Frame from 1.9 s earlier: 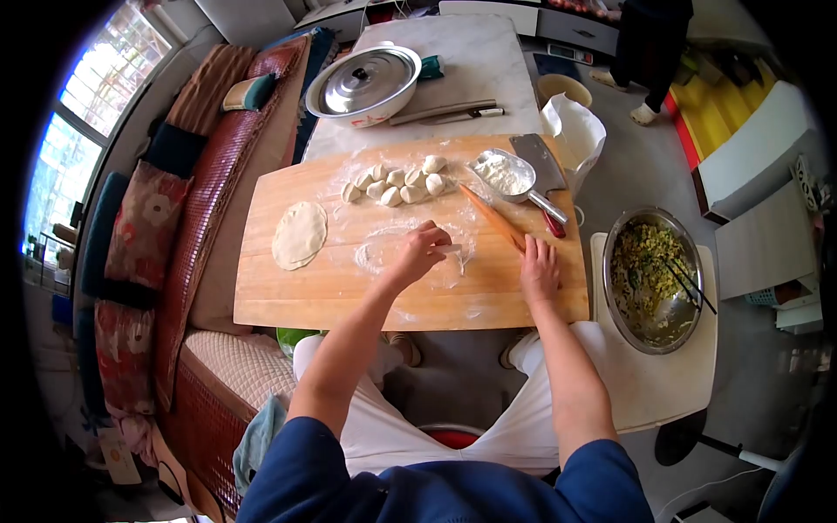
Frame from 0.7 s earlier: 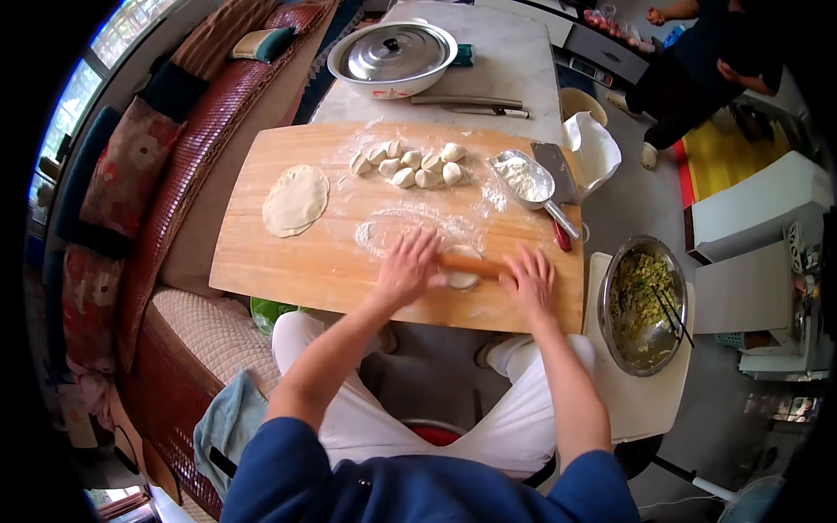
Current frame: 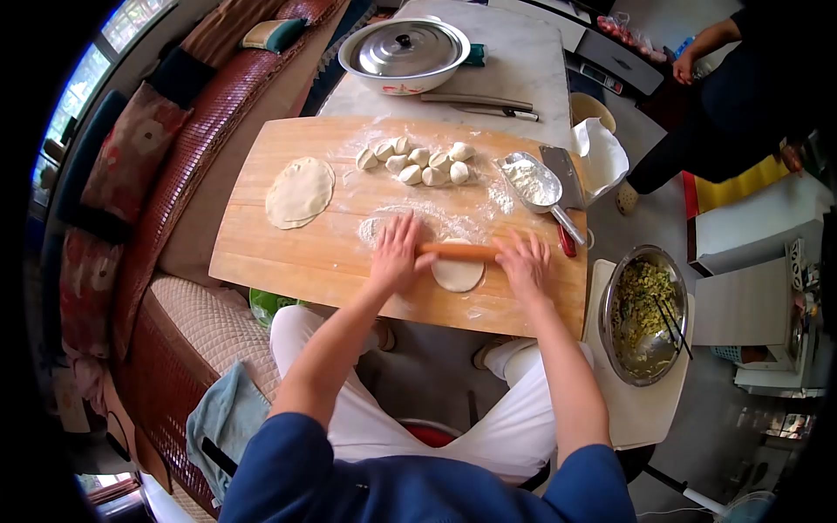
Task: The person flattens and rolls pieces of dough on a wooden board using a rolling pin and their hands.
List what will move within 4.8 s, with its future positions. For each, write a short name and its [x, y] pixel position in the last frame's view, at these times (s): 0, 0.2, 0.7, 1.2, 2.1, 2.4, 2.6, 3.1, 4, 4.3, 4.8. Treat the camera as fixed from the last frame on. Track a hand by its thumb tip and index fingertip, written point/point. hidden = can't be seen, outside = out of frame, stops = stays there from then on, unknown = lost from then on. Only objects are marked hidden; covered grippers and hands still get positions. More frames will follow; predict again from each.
wooden rolling pin: [460, 251] [468, 268] [466, 281] [467, 292] [465, 285] [459, 244] [467, 291] [467, 300] [456, 227] [506, 224] [509, 224]
flat round dough wrapper: [458, 267] [459, 267] [457, 271] [456, 270] [455, 272] [452, 271] [455, 272] [456, 274] [455, 270] [459, 270] [431, 205]
left hand: [438, 262]/[417, 220] [441, 291]/[428, 244] [435, 314]/[426, 264] [436, 331]/[428, 277] [434, 312]/[423, 262] [426, 251]/[405, 211] [439, 332]/[427, 279] [433, 346]/[426, 293] [419, 230]/[400, 199] [443, 268]/[432, 243] [449, 222]/[447, 215]
right hand: [498, 258]/[496, 241] [505, 279]/[507, 262] [502, 287]/[505, 270] [501, 296]/[506, 278] [503, 292]/[506, 273] [493, 252]/[491, 234] [501, 294]/[501, 278] [501, 297]/[501, 281] [497, 250]/[500, 234] [534, 268]/[542, 258] [536, 269]/[544, 260]

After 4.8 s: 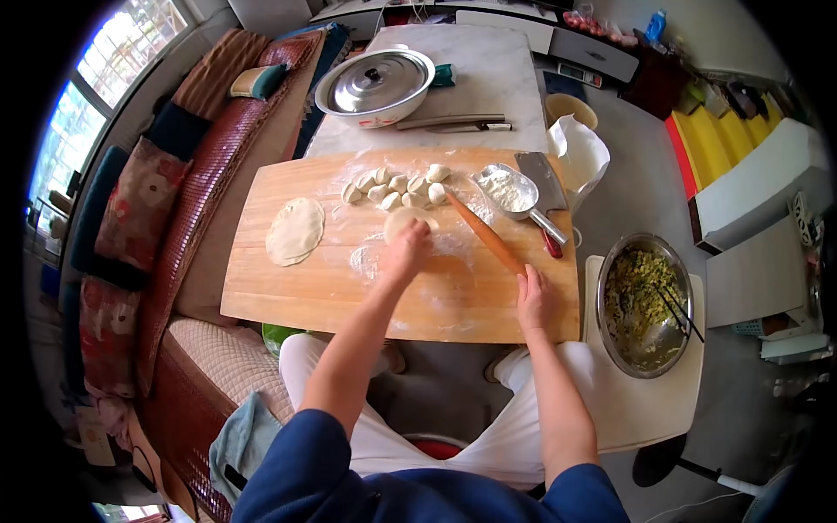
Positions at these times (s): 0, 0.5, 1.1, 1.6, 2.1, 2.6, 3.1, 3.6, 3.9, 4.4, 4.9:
wooden rolling pin: [488, 235] [487, 235] [487, 237] [484, 247] [446, 262] [443, 261] [451, 273] [458, 289] [441, 261] [446, 260] [448, 261]
flat round dough wrapper: [409, 228] [382, 253] [407, 239] [441, 278] [436, 278] [438, 277] [443, 281] [445, 283] stops
left hand: [430, 241]/[427, 236] [382, 279]/[380, 271] [380, 232]/[378, 227] [456, 293]/[447, 257] [421, 269]/[400, 235] [417, 267]/[395, 232] [422, 288]/[401, 249] [431, 318]/[412, 275] [410, 268]/[385, 234] [415, 274]/[389, 238] [417, 272]/[393, 238]
right hand: [520, 275]/[528, 265] [519, 275]/[527, 264] [519, 276]/[527, 266] [513, 280]/[522, 269] [484, 264]/[484, 249] [482, 264]/[481, 251] [491, 273]/[489, 259] [498, 287]/[495, 272] [481, 259]/[478, 245] [485, 258]/[484, 243] [487, 259]/[485, 245]

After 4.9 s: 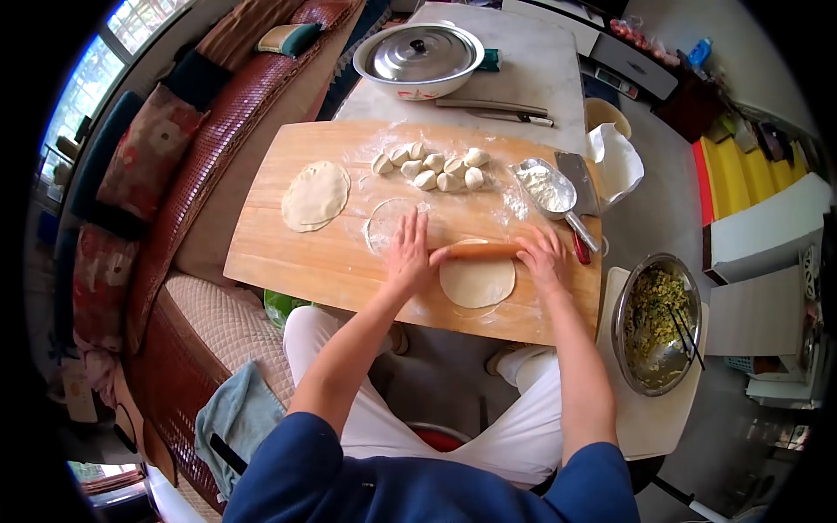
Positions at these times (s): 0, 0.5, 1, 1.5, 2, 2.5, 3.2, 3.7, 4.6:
wooden rolling pin: [479, 251] [481, 252] [485, 255] [485, 255] [484, 263] [485, 265] [475, 285] [475, 288] [507, 227]
left hand: [446, 257]/[426, 218] [449, 262]/[428, 220] [451, 263]/[431, 222] [453, 262]/[431, 224] [452, 274]/[430, 233] [452, 273]/[430, 231] [447, 314]/[430, 272] [444, 309]/[426, 267] [502, 300]/[482, 259]
right hand: [517, 255]/[517, 240] [517, 260]/[519, 243] [521, 263]/[522, 246] [520, 261]/[523, 247] [520, 270]/[521, 254] [522, 273]/[522, 256] [512, 285]/[510, 266] [513, 287]/[512, 269] [535, 260]/[544, 247]

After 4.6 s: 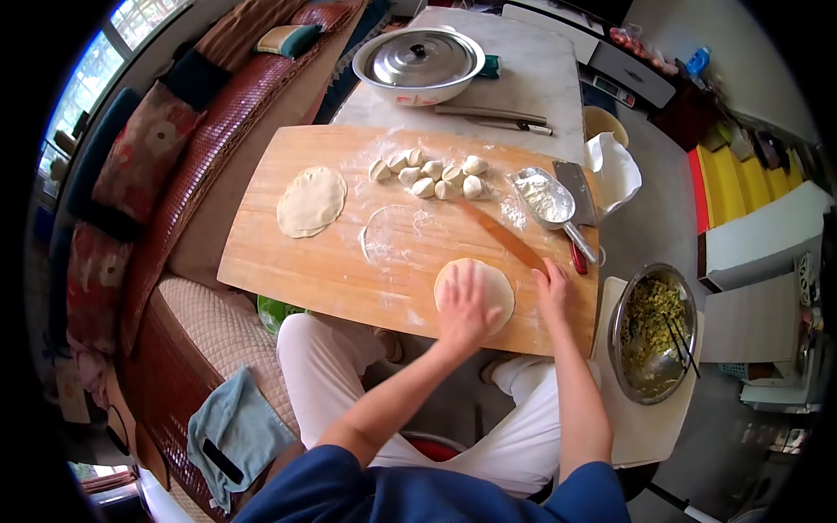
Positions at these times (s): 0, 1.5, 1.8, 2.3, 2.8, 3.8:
wooden rolling pin: [505, 237] [468, 289] [461, 244] [461, 242] [506, 245] [486, 301]
flat round dough wrapper: [475, 297] [459, 286] [454, 282] [450, 279] [452, 281] [440, 277]
left hand: [499, 310]/[480, 268] [439, 316]/[423, 270] [428, 234]/[404, 203] [427, 231]/[402, 198] [470, 277]/[439, 243] [454, 344]/[442, 290]
right hand: [532, 270]/[542, 257] [508, 282]/[507, 264] [499, 247]/[500, 231] [500, 248]/[499, 233] [538, 289]/[545, 271] [525, 306]/[522, 285]

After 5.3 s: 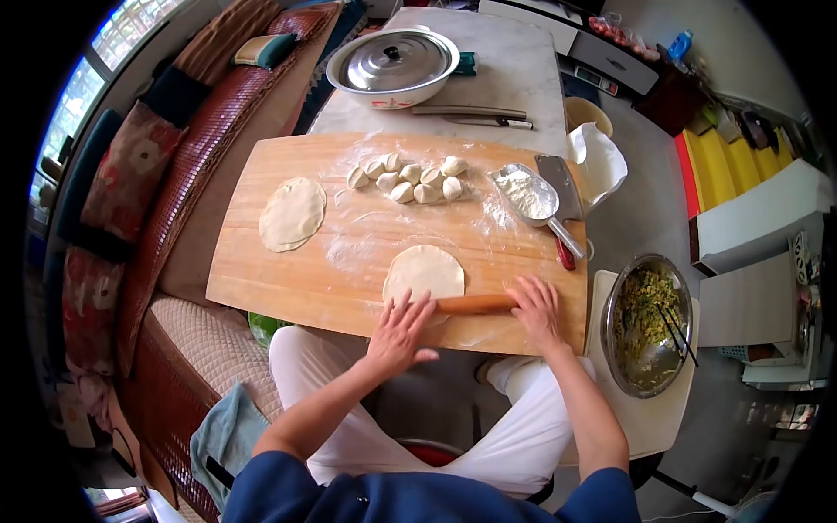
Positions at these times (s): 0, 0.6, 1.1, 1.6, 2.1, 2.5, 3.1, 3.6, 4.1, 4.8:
wooden rolling pin: [473, 305] [501, 250] [468, 267] [471, 270] [502, 260] [483, 272] [486, 256] [474, 300] [472, 278] [482, 298]
left hand: [439, 346]/[431, 292] [456, 299]/[451, 255] [435, 284]/[420, 238] [436, 285]/[416, 240] [450, 314]/[461, 270] [446, 298]/[434, 249] [453, 253]/[431, 212] [427, 329]/[428, 277] [441, 303]/[426, 257] [444, 316]/[433, 275]
right hand: [514, 304]/[512, 282] [532, 285]/[538, 270] [513, 272]/[512, 254] [515, 278]/[513, 251] [538, 291]/[542, 273] [524, 282]/[520, 263] [522, 279]/[523, 256] [517, 317]/[518, 299] [512, 282]/[510, 262] [522, 308]/[523, 290]

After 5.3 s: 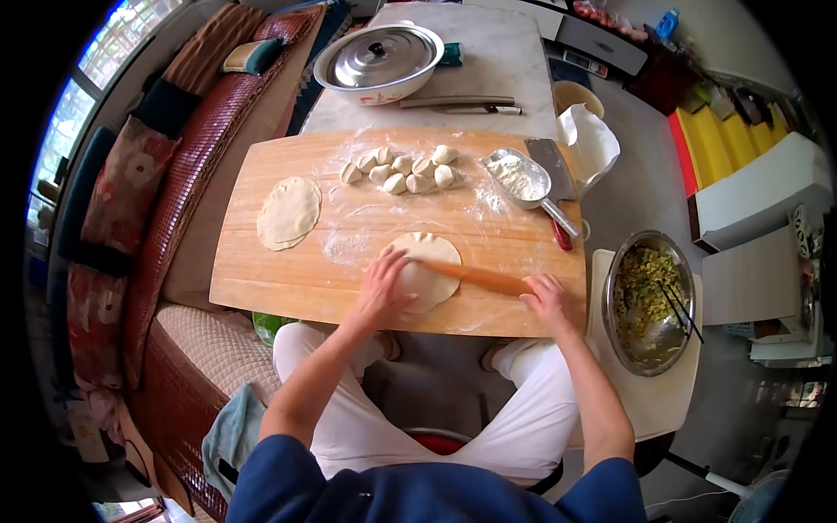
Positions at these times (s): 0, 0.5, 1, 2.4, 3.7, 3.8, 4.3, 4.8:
wooden rolling pin: [473, 276] [465, 260] [448, 264] [458, 305] [453, 259] [455, 243] [498, 233] [495, 224]
flat round dough wrapper: [421, 272] [419, 268] [421, 268] [431, 271] [437, 269] [435, 267] [438, 270] [444, 277]
left hand: [414, 300]/[414, 255] [429, 289]/[414, 241] [407, 271]/[399, 236] [415, 350]/[415, 308] [423, 272]/[408, 232] [425, 245]/[407, 209] [408, 262]/[389, 238] [417, 261]/[401, 249]
right hand: [523, 295]/[526, 279] [509, 267]/[505, 249] [493, 272]/[488, 252] [499, 311]/[491, 292] [494, 259]/[489, 237] [493, 250]/[490, 229] [528, 274]/[534, 253] [525, 263]/[534, 246]

